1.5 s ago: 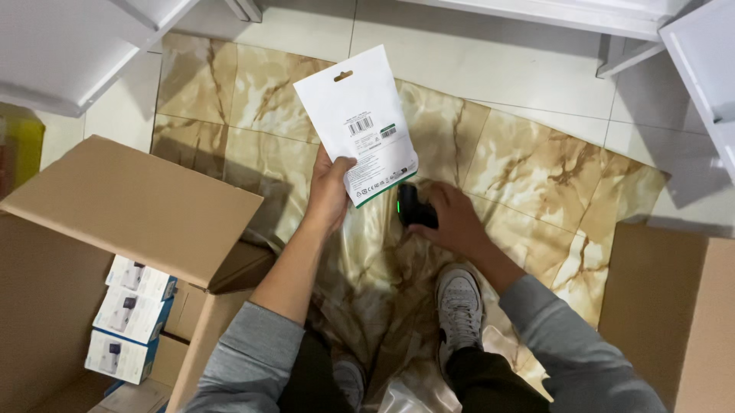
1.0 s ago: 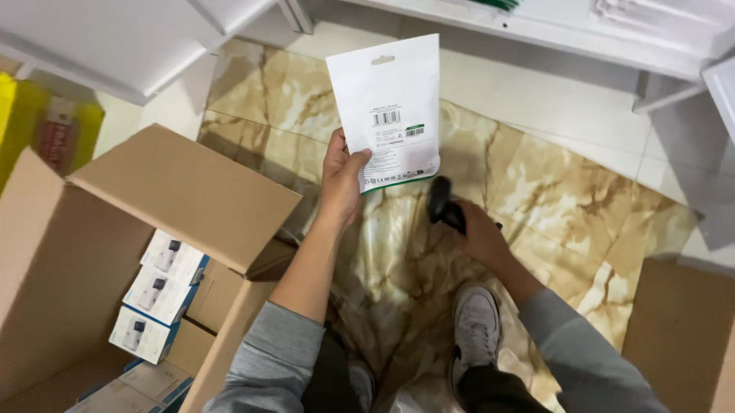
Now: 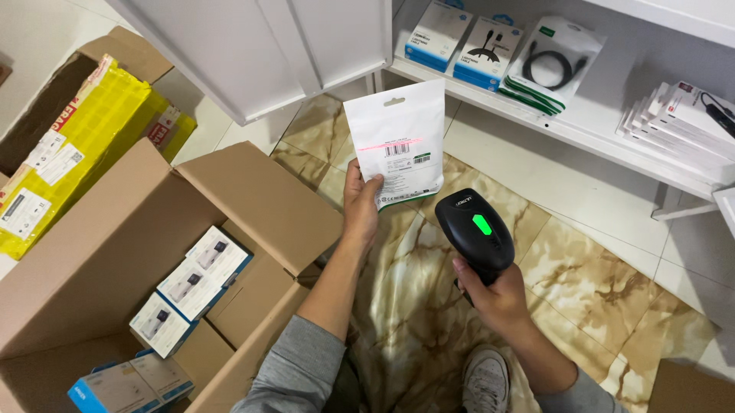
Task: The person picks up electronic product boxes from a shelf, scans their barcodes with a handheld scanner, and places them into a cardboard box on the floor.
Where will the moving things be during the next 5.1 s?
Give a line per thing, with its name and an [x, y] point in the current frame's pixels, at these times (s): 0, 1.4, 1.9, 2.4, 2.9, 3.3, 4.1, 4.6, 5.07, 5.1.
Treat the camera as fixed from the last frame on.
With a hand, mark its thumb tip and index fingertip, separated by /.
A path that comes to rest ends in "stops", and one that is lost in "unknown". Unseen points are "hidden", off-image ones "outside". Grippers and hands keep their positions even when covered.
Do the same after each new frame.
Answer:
white and green cable pouch: [399, 143] [395, 146] [439, 167] [455, 180] [551, 158] [575, 66] [556, 61] stops
black handheld barcode scanner: [477, 241] [469, 236] [474, 272] stops
left hand: [382, 178]/[374, 159] [377, 181]/[371, 162] [416, 194]/[414, 175] [453, 205]/[446, 182] [474, 217]/[476, 198] [451, 303]/[418, 247] [452, 292]/[416, 244] [407, 150]/[389, 145] [451, 72]/[415, 40] [453, 71]/[416, 38]
right hand: [463, 261]/[460, 277] [463, 262]/[471, 248] [472, 291]/[481, 268] [450, 260]/[486, 211] [544, 198]/[563, 186] [578, 85]/[605, 78] [570, 73]/[604, 73] [568, 56]/[576, 68] [576, 54]/[587, 72] [575, 52]/[585, 69]

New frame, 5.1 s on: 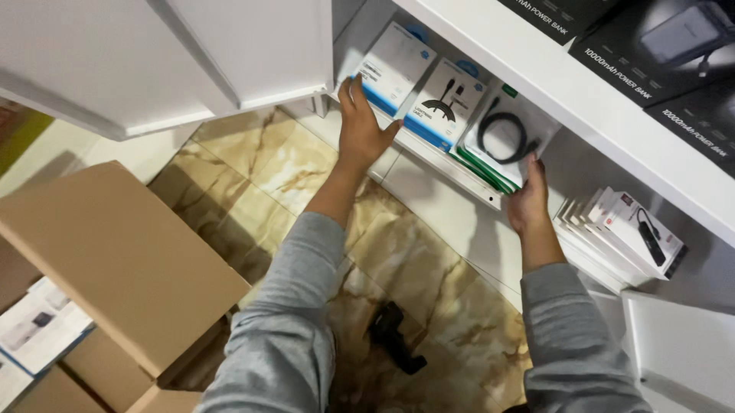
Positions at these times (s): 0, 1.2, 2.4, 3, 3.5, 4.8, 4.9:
white and green cable pouch: [510, 133] [510, 132] [504, 131] [489, 119] stops
left hand: [400, 123]/[359, 74] [430, 156]/[410, 116] [431, 140]/[404, 93] [395, 188]/[405, 138] [231, 331]/[232, 306] outside outside
right hand: [531, 140]/[538, 147] [535, 157]/[541, 156] [508, 163]/[536, 152] [502, 152]/[523, 154] [446, 218]/[464, 203] outside outside

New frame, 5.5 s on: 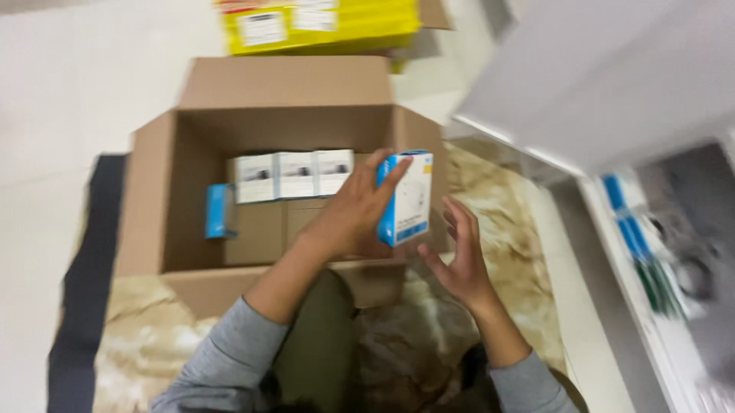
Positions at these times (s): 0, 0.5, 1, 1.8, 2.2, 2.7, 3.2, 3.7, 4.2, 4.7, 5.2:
black handheld barcode scanner: [473, 367] [473, 367] [473, 367] [519, 348] [690, 303] [626, 284] [648, 284] [636, 277] [597, 283] [574, 286] [571, 284]
blue and white charger box: [405, 197] [612, 293] [587, 282] [583, 264] [614, 253] [625, 266] [610, 266] [602, 260] [552, 200] [544, 189] [542, 186]
left hand: [386, 249]/[409, 157] [585, 307]/[565, 240] [555, 272]/[544, 249] [542, 263]/[537, 234] [570, 266]/[569, 232] [582, 277]/[581, 242] [564, 273]/[589, 242] [563, 277]/[574, 233] [518, 213]/[533, 187] [513, 205]/[530, 183] [520, 205]/[528, 182]
right hand: [420, 247]/[447, 200] [596, 308]/[599, 279] [570, 331]/[550, 317] [513, 359]/[524, 350] [655, 301]/[657, 288] [591, 277]/[595, 280] [610, 273]/[628, 263] [587, 274]/[601, 259] [568, 285]/[564, 282] [552, 295]/[548, 310] [548, 292]/[546, 314]

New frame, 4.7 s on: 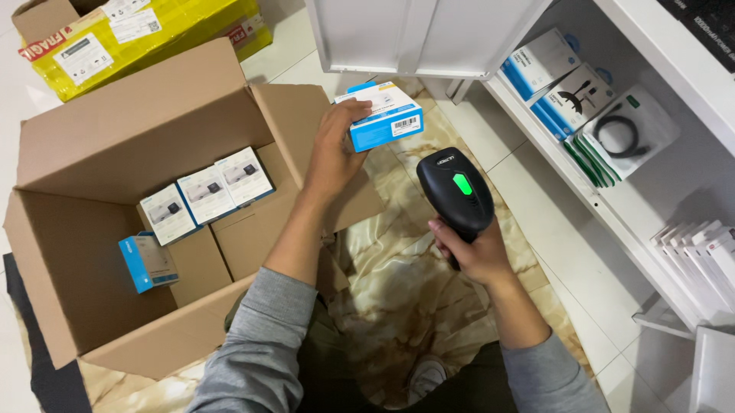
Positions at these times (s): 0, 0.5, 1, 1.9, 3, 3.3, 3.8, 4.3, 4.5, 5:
black handheld barcode scanner: [456, 202] [448, 202] [445, 204] [433, 256] [442, 266] stops
blue and white charger box: [381, 115] [375, 113] [373, 112] [487, 196] [659, 220] [667, 208] [678, 200] stops
left hand: [374, 142]/[370, 114] [377, 140]/[365, 113] [376, 141]/[363, 113] [458, 219]/[479, 208] [514, 294]/[525, 281] [504, 296]/[515, 284] [500, 293]/[510, 285] [493, 293]/[502, 284] [484, 266]/[490, 252] [238, 249]/[235, 241]
right hand: [433, 222]/[435, 238] [423, 222]/[429, 244] [424, 222]/[432, 239] [430, 271]/[450, 249] [671, 239]/[675, 236] [665, 227]/[679, 228] [649, 222]/[684, 221] [632, 227]/[682, 226] [570, 229]/[578, 227] [315, 211]/[322, 180]

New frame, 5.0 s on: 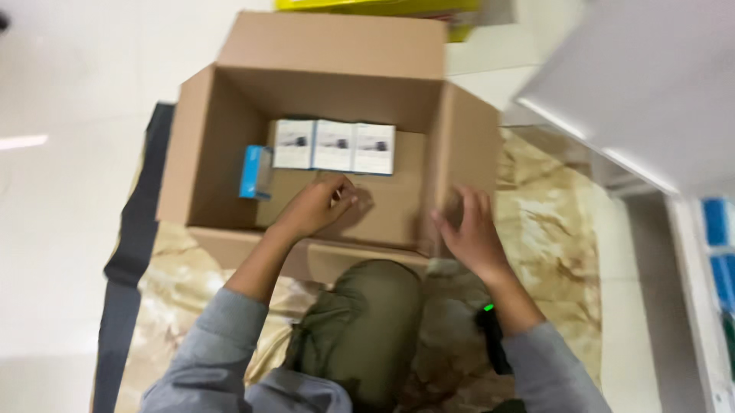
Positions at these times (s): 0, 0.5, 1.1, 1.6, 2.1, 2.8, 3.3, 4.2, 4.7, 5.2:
black handheld barcode scanner: [493, 333] [493, 333] [493, 333] [493, 333] [493, 333] [493, 333] [491, 321] [537, 316] [614, 314] [567, 329]
blue and white charger box: [373, 149] [373, 149] [377, 142] [410, 119] [594, 271] [616, 299] [618, 250] [607, 234] [530, 165] [490, 150]
left hand: [350, 202]/[351, 193] [374, 161]/[356, 151] [375, 149]/[357, 141] [396, 139]/[382, 109] [551, 283]/[582, 255] [589, 319]/[605, 286] [571, 259]/[596, 233] [554, 238]/[587, 214] [490, 186]/[509, 156] [451, 174]/[469, 145]
right hand: [434, 211]/[455, 187] [431, 198]/[443, 142] [432, 184]/[447, 133] [462, 173]/[473, 149] [594, 297]/[690, 270] [629, 322]/[638, 295] [477, 343]/[502, 333] [514, 329]/[534, 319] [563, 323]/[572, 292] [521, 330]/[515, 317]

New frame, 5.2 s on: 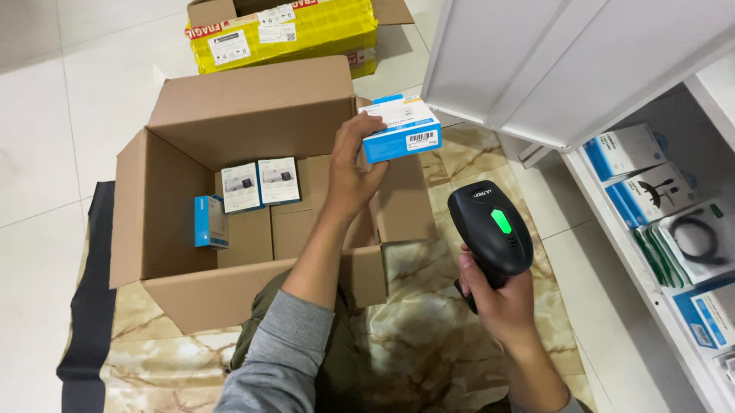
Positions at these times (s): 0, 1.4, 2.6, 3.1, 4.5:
black handheld barcode scanner: [490, 239] [495, 235] [454, 290] [453, 301] [453, 301]
blue and white charger box: [399, 127] [404, 127] [508, 172] [589, 246] outside
left hand: [379, 158]/[383, 129] [391, 151]/[390, 127] [479, 194]/[496, 174] [552, 260]/[576, 258] [430, 370]/[436, 361]
right hand: [464, 258]/[459, 252] [469, 250]/[471, 265] [445, 305]/[470, 294] [627, 289]/[614, 267] outside

